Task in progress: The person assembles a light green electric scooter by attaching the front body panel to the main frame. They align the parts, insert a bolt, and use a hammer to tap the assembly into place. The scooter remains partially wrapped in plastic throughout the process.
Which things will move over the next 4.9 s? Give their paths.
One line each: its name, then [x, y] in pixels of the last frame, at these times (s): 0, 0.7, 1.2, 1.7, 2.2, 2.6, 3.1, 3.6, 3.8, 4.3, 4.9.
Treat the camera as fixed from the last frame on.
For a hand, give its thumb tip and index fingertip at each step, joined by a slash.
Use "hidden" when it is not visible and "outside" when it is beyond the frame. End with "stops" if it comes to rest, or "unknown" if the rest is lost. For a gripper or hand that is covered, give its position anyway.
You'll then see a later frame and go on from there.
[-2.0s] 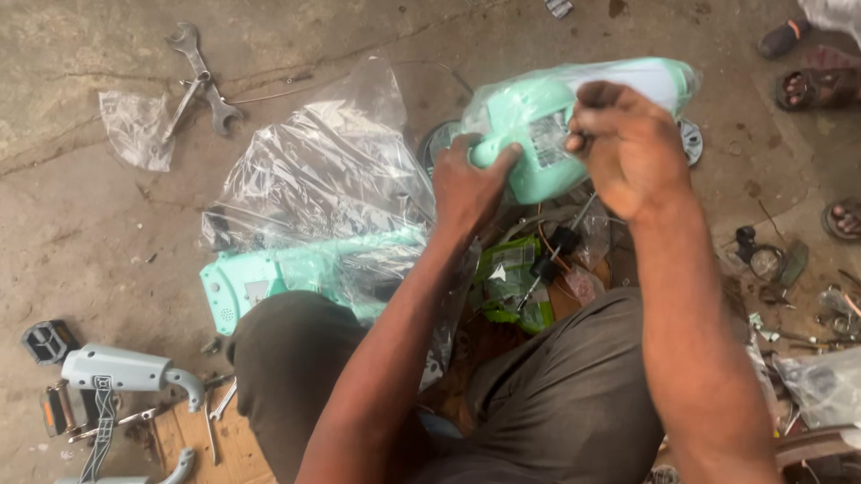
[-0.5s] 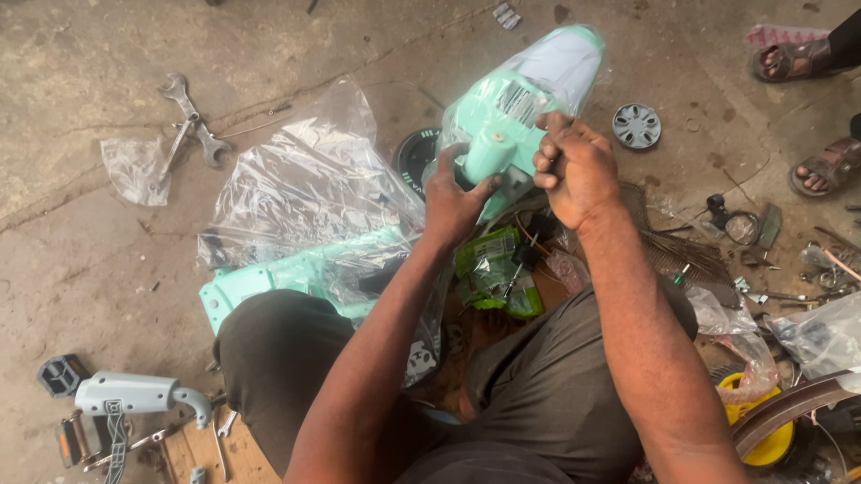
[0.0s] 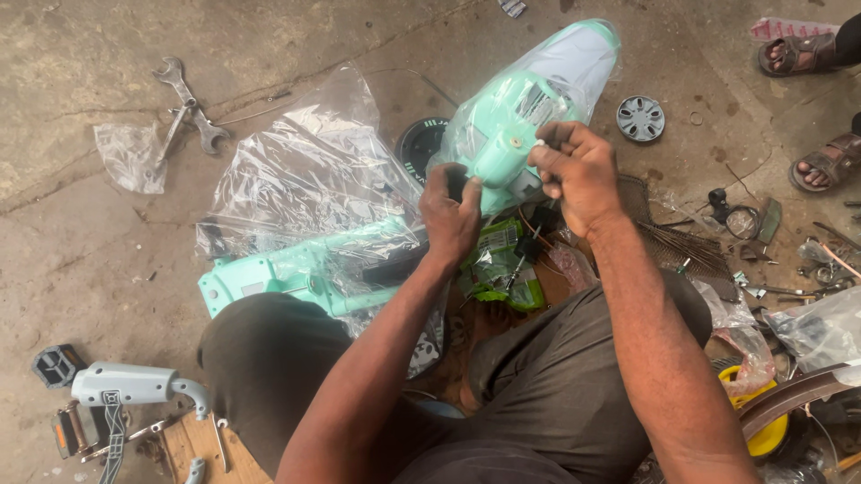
mint green scooter body with white seat in plastic wrap: [527, 110] [533, 105] [527, 106] [516, 86] [518, 87] [532, 94] [555, 100] [602, 104] [624, 102] [649, 114] [628, 86]
small white plastic bushing: [540, 144] [503, 162] [490, 162] [479, 161] [469, 160] hidden hidden hidden hidden hidden hidden
left hand: [476, 180]/[463, 168] [510, 173]/[504, 151] [460, 178]/[461, 166] [468, 151]/[473, 145] [465, 155]/[478, 148] [463, 133]/[477, 154] [530, 110]/[504, 149] [644, 113]/[613, 105] [672, 106]/[646, 88] [650, 134]/[611, 100] [612, 99]/[590, 43]
right hand: [532, 153]/[537, 139] [512, 155]/[509, 171] [494, 158]/[512, 123] [482, 130]/[500, 99] [500, 146]/[508, 102] [550, 119]/[588, 88] [678, 37]/[666, 68] [809, 37]/[779, 35] [821, 49]/[788, 47] [789, 81]/[826, 32] [695, 59]/outside

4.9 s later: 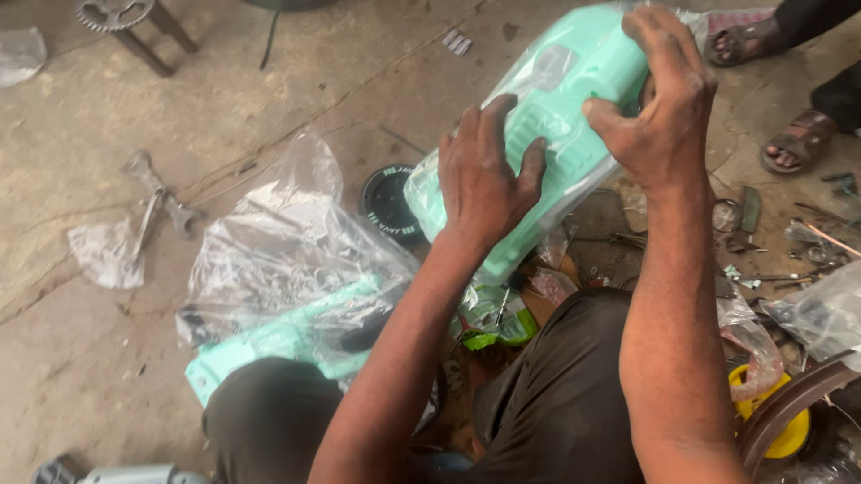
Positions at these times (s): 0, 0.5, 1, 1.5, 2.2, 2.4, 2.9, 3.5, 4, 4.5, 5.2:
mint green scooter body with white seat in plastic wrap: [545, 134] [561, 142] [532, 132] [502, 134] [484, 151] [458, 146] [454, 152] [453, 160] [472, 170] [476, 173] [496, 166]
small white plastic bushing: hidden [530, 110] hidden hidden [476, 121] [464, 113] [457, 119] [461, 123] [465, 122] [492, 116] hidden
left hand: [535, 145]/[503, 100] [540, 118]/[539, 71] [547, 105]/[536, 75] [532, 106]/[507, 60] [483, 125]/[472, 115] [475, 116]/[460, 121] [466, 124]/[451, 132] [466, 136]/[457, 131] [466, 134]/[457, 118] [477, 127]/[481, 108] [543, 172]/[506, 41]
right hand: [604, 100]/[633, 26] [630, 117]/[650, 33] [585, 99]/[595, 17] [556, 99]/[557, 28] [522, 114]/[514, 43] [502, 118]/[495, 50] [490, 122]/[480, 53] [497, 118]/[481, 57] [501, 116]/[489, 50] [487, 142]/[500, 55] [500, 118]/[514, 67]

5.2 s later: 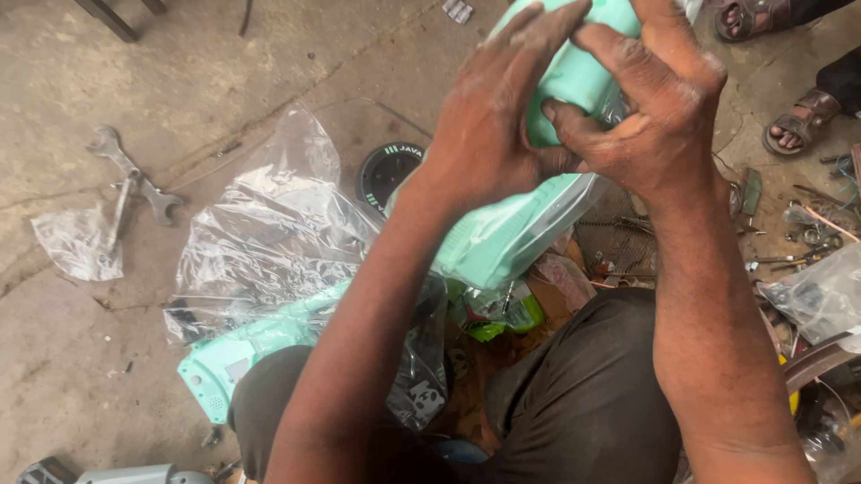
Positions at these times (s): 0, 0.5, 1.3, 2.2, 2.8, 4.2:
mint green scooter body with white seat in plastic wrap: [545, 155] [555, 168] [513, 203] [499, 177] [541, 157] [421, 311]
mint green scooter front panel with handlebars in plastic wrap: [289, 329] [289, 329] [289, 329] [319, 332] [290, 325] [190, 266]
left hand: [594, 161]/[574, 7] [565, 155]/[552, 55] [281, 229]/[242, 207] [269, 365]/[286, 336] [255, 345]/[272, 339] [237, 311]/[183, 315]
right hand: [551, 98]/[579, 39] [572, 135]/[611, 49] [540, 126]/[572, 92] [525, 103]/[524, 97] [593, 84]/[586, 72] [330, 345]/[310, 295]

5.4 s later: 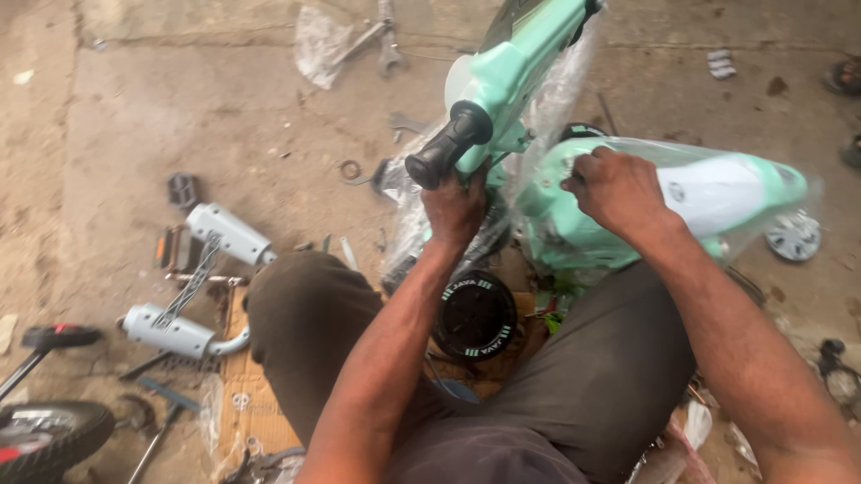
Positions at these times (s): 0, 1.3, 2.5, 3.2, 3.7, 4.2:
mint green scooter body with white seat in plastic wrap: [652, 202] [629, 181] stops
mint green scooter front panel with handlebars in plastic wrap: [487, 128] [480, 124] [467, 136] [465, 140] stops
left hand: [486, 161]/[462, 140] [481, 162]/[461, 139] [470, 159]/[443, 142] stops
right hand: [567, 185]/[581, 179] [542, 135]/[546, 118] [514, 268]/[505, 262] [530, 245]/[518, 235] [511, 303]/[508, 303] [495, 297]/[494, 294]

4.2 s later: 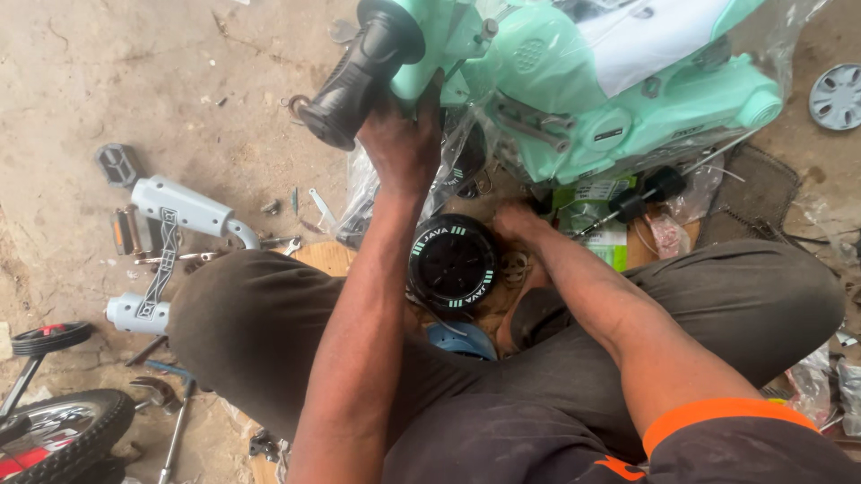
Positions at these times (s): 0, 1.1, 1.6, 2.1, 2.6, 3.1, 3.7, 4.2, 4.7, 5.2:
mint green scooter body with white seat in plastic wrap: [626, 74] [626, 74] [626, 74] [641, 60] [644, 51] [655, 56] [644, 83] [639, 82] [640, 73] [633, 75]
mint green scooter front panel with handlebars in plastic wrap: [430, 54] [440, 36] [439, 23] [414, 13] [410, 15] [401, 1] [474, 22] [446, 14] [432, 13] [454, 24]
long metal bolt: [484, 32] hidden [515, 15] outside outside outside [754, 10] [671, 21] [617, 11] [645, 16]
left hand: [437, 77]/[403, 57] [443, 84]/[420, 61] [442, 84]/[417, 60] [424, 70]/[385, 49] [424, 71]/[378, 49] [422, 66]/[380, 41] [475, 69]/[452, 54] [450, 68]/[426, 50] [435, 73]/[398, 46] [459, 90]/[438, 68]
right hand: [498, 225]/[496, 222] [486, 48]/[501, 18] outside [509, 48]/[516, 15] outside outside outside [607, 10]/[600, 4] [564, 4]/outside [589, 29]/outside

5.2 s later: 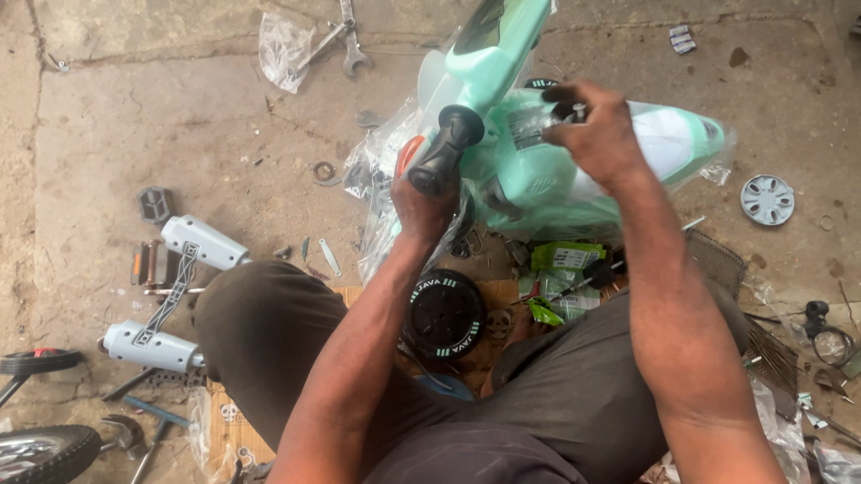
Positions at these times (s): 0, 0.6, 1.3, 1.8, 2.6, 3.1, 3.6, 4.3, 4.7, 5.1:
mint green scooter body with white seat in plastic wrap: [585, 161] [622, 167] stops
mint green scooter front panel with handlebars in plastic wrap: [455, 114] [462, 117] [465, 124] [465, 125] [468, 124] [472, 128] [470, 125] [455, 141] [467, 132] [510, 123]
long metal bolt: [576, 113] [558, 103] [543, 98] [534, 94] [536, 97] hidden hidden hidden hidden hidden
left hand: [455, 159]/[441, 143] [461, 162]/[444, 146] [464, 165]/[444, 143] [465, 164]/[442, 146] [472, 160]/[450, 150] [474, 165]/[457, 153] [473, 164]/[453, 147] [441, 177]/[423, 158] [458, 170]/[437, 152] [521, 183]/[508, 162]
right hand: [549, 125]/[549, 98] [528, 90]/[541, 74] [530, 93]/[541, 73] [528, 99]/[543, 77] [521, 110]/[531, 94] [516, 118]/[531, 102] [533, 115]/[533, 107] [501, 134]/[506, 123] [509, 120]/[519, 117] [576, 117]/[577, 118]

